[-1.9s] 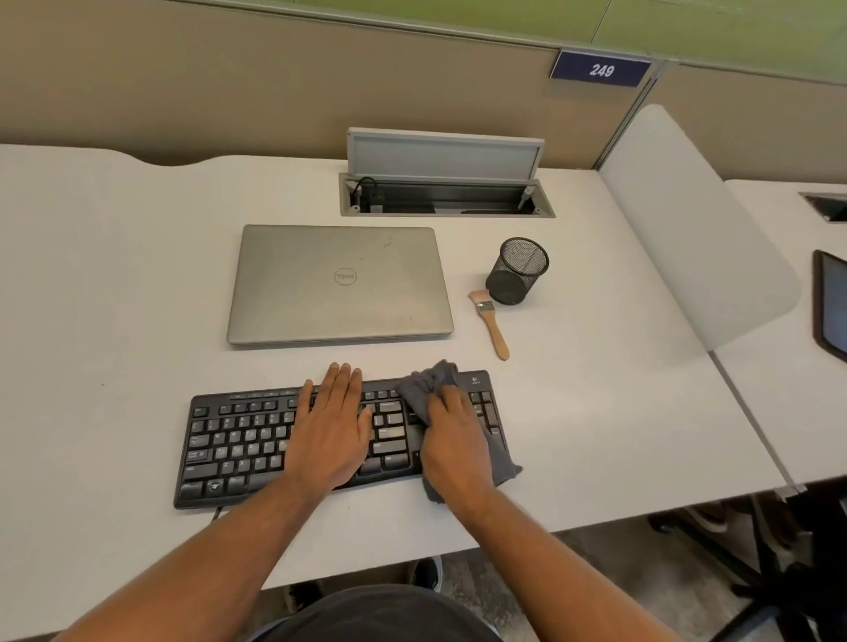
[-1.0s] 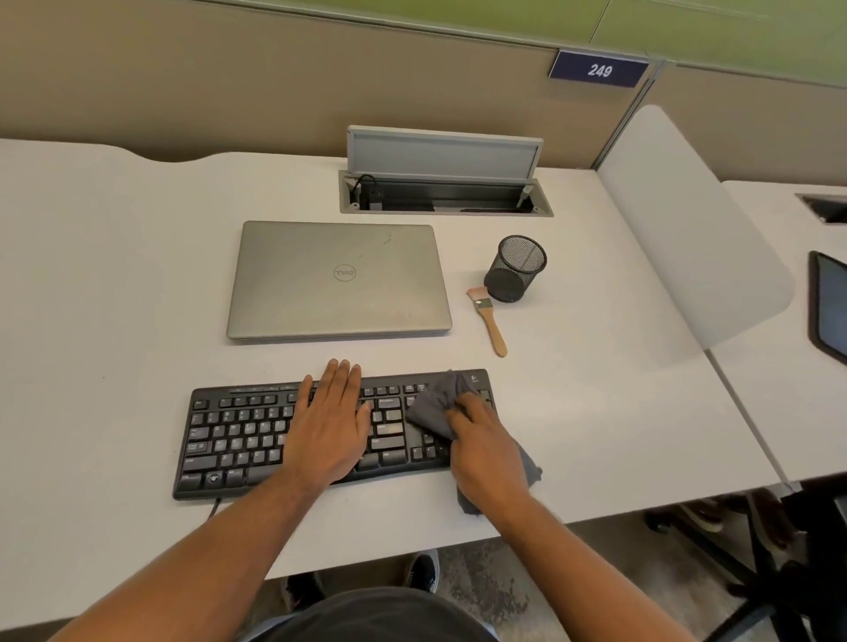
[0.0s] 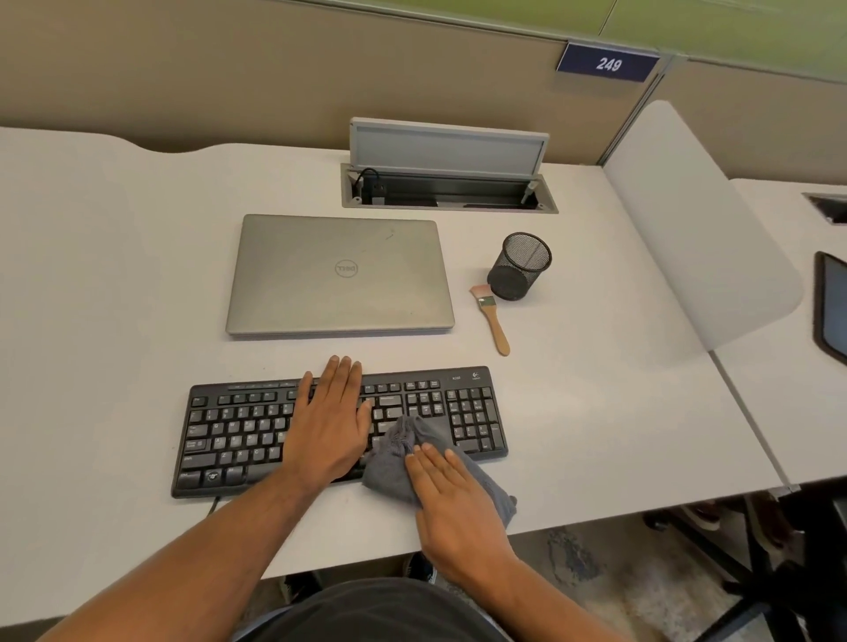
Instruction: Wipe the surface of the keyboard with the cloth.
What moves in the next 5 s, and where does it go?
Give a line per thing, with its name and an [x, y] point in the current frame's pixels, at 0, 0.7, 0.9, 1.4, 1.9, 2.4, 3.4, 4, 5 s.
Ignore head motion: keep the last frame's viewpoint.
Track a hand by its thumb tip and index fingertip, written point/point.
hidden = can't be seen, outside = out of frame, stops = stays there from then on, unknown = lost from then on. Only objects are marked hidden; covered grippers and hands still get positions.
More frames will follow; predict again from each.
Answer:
gray cloth: [434, 471] [460, 442] [470, 393] [465, 453] [433, 435] [335, 418] [391, 415] [403, 402] [355, 412]
left hand: [364, 401]/[353, 369] [365, 401]/[353, 368] [365, 401]/[353, 368] [365, 401]/[354, 368] [337, 406]/[337, 367] [274, 410]/[275, 374] [276, 410]/[276, 374] [279, 409]/[276, 368] [218, 413]/[217, 373]
right hand: [421, 532]/[412, 482] [464, 428]/[473, 388] [479, 388]/[486, 352] [434, 460]/[447, 412] [419, 424]/[432, 386] [307, 407]/[322, 364] [362, 411]/[382, 371] [383, 399]/[400, 357] [343, 408]/[333, 367]

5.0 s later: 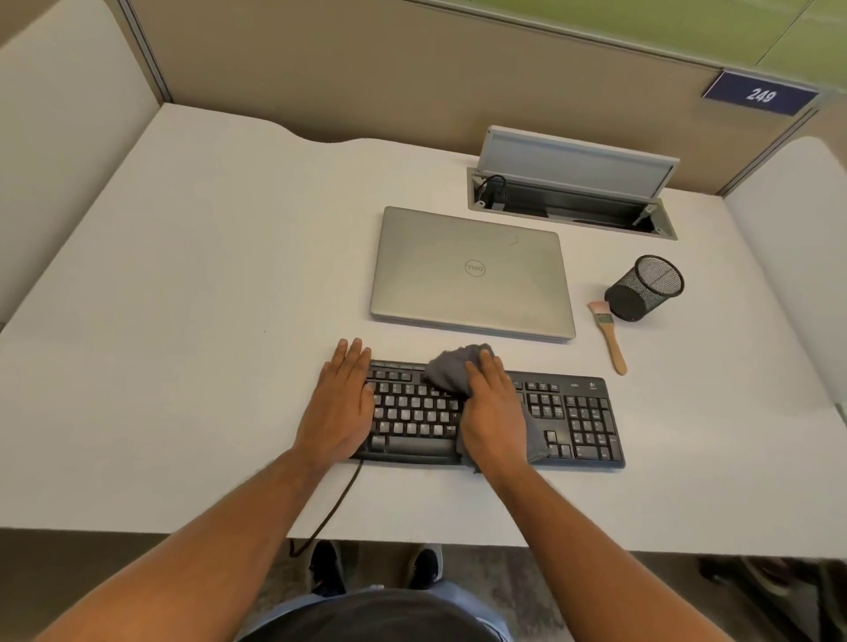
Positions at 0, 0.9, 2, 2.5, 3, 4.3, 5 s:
gray cloth: [484, 404] [434, 435] [388, 401] [396, 434] [420, 408] [603, 415] [567, 418]
left hand: [366, 383]/[364, 347] [353, 455]/[344, 351] [354, 462]/[341, 350] [357, 456]/[344, 351] [357, 462]/[345, 351] [370, 459]/[357, 346] [424, 474]/[443, 365]
right hand: [474, 398]/[466, 358] [424, 439]/[408, 392] [376, 405]/[357, 383] [379, 455]/[349, 433] [415, 419]/[404, 365] [588, 416]/[597, 384] [546, 420]/[559, 386]

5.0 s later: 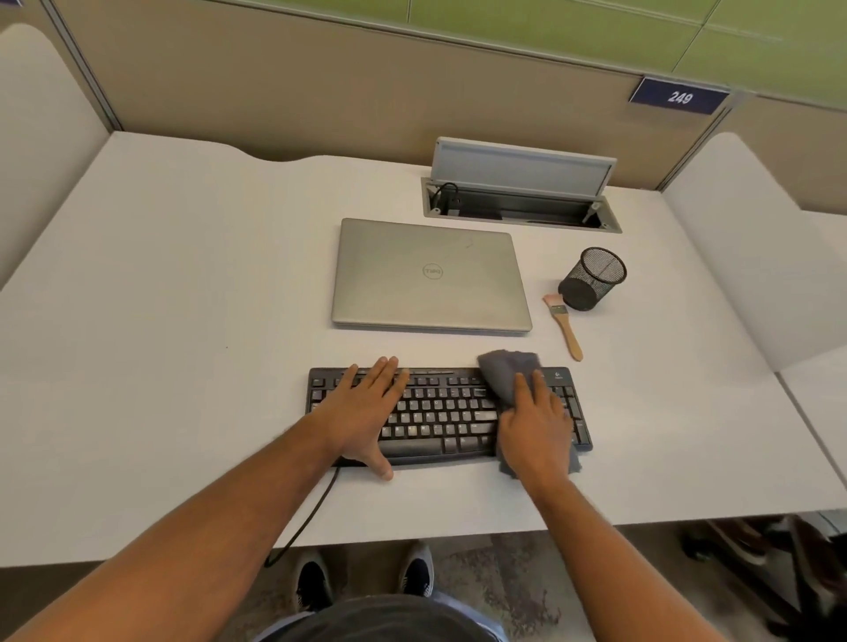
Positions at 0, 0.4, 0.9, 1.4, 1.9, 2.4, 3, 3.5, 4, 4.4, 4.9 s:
gray cloth: [527, 405] [513, 407] [506, 413] [498, 424] [373, 497] [334, 483] [377, 476] [401, 447] [420, 423] [594, 473] [479, 500]
black keyboard: [447, 414] [447, 414] [452, 410] [440, 399] [434, 388] [430, 375] [440, 367] [426, 353] [419, 351] [420, 382] [433, 386]
left hand: [393, 473]/[405, 366] [404, 477]/[419, 367] [408, 467]/[431, 366] [397, 454]/[421, 356] [392, 443]/[418, 345] [388, 429]/[412, 331] [386, 424]/[414, 322] [367, 410]/[399, 302] [372, 409]/[398, 304] [384, 437]/[408, 338] [398, 440]/[416, 344]
right hand: [507, 409]/[517, 376] [492, 414]/[502, 381] [514, 414]/[513, 382] [506, 429]/[512, 392] [367, 545]/[362, 491] [319, 512]/[312, 463] [361, 459]/[365, 432] unknown

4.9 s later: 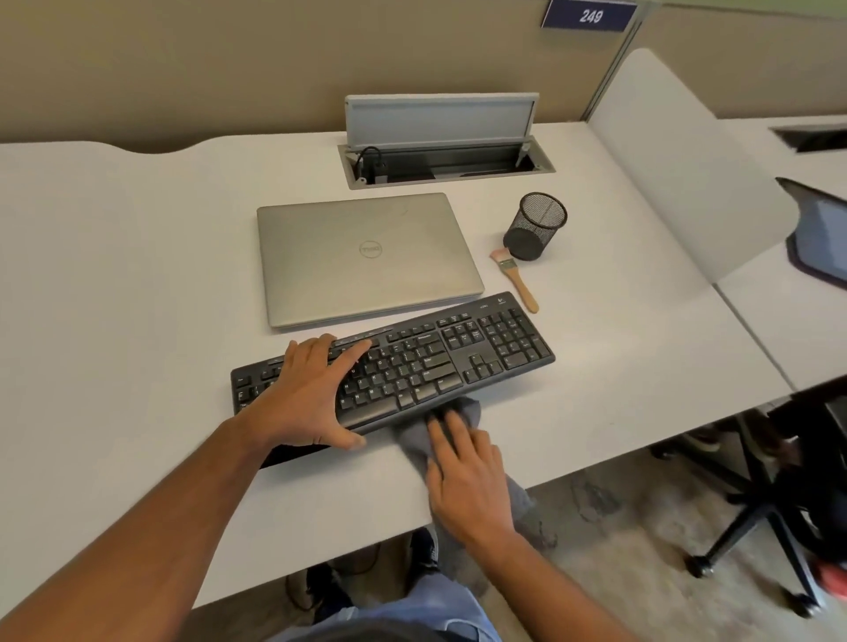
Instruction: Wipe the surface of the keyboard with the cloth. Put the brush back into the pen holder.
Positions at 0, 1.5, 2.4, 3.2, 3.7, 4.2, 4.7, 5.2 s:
gray cloth: [463, 477] [679, 448] [594, 372] stops
black keyboard: [393, 375] [397, 397] stops
small wooden-handled brush: [515, 279] [515, 279] [515, 279] [515, 279] [515, 279] [515, 279] [516, 279] [575, 199]
left hand: [368, 441]/[366, 335] [370, 463]/[372, 357] [385, 399]/[357, 344] [372, 388]/[354, 346] [371, 388]/[355, 346] [407, 357]/[387, 327] [458, 310]/[444, 277] [499, 258]/[490, 219]
right hand: [432, 457]/[437, 422] [675, 455]/[695, 462] [564, 361]/[574, 330] [554, 361]/[570, 329] [552, 359]/[569, 329] [537, 317]/[545, 311] [533, 298]/[536, 296] [609, 217]/[604, 211]

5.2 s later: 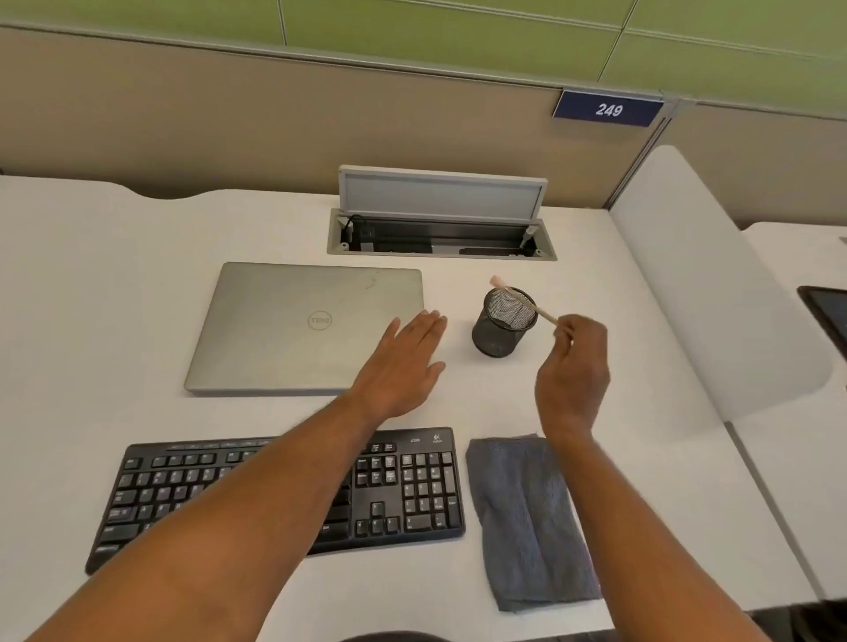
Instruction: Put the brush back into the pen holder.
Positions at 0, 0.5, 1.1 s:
small wooden-handled brush: [532, 307] [514, 318] [503, 324]
left hand: [440, 358]/[439, 313] [483, 359]/[496, 312] [472, 364]/[487, 316]
right hand: [567, 335]/[563, 327] [537, 334]/[527, 321] [521, 341]/[516, 321]

